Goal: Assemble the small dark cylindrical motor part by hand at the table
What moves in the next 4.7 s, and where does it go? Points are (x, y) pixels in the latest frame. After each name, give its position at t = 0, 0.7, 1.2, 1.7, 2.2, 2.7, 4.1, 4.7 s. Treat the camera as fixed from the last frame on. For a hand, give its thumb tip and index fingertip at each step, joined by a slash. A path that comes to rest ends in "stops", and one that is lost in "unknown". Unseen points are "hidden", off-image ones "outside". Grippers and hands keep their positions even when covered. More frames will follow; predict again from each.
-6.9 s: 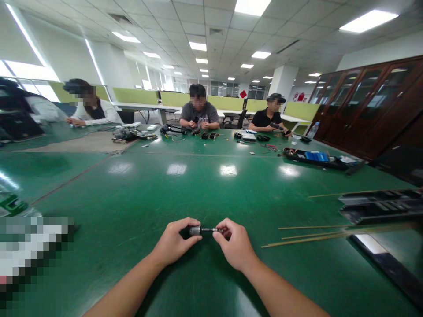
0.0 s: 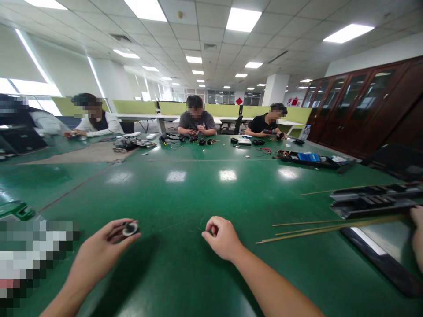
small dark cylindrical motor part with silver collar and shaft: (130, 229) (195, 229) stops
left hand: (140, 234)/(134, 223) (193, 235)/(196, 225) stops
right hand: (207, 235)/(208, 234) (205, 240)/(203, 219) (203, 235)/(201, 225) (202, 236)/(201, 232) (202, 235)/(202, 233) stops

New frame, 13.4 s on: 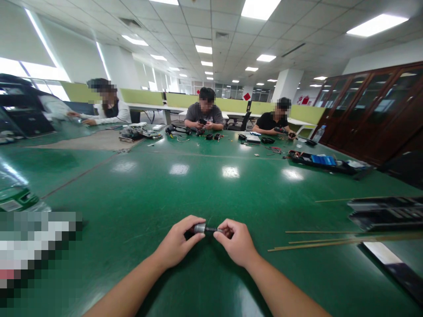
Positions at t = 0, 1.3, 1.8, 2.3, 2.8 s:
small dark cylindrical motor part with silver collar and shaft: (202, 228) (201, 227) (201, 226) (201, 226) (191, 215)
left hand: (202, 234)/(206, 223) (200, 232)/(205, 220) (198, 230)/(204, 220) (198, 230)/(204, 219) (192, 219)/(192, 210)
right hand: (217, 233)/(219, 235) (218, 233)/(220, 234) (218, 232)/(220, 233) (219, 232)/(220, 233) (229, 219)/(226, 229)

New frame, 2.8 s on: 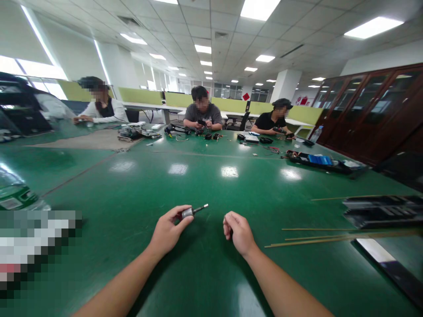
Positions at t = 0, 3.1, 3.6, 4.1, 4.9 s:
small dark cylindrical motor part with silver collar and shaft: (190, 212) hidden hidden (154, 241) (208, 224)
right hand: (227, 216)/(224, 226) (210, 254)/(206, 249) (208, 258)/(204, 250) (215, 237)/(211, 228) (216, 232)/(214, 224)

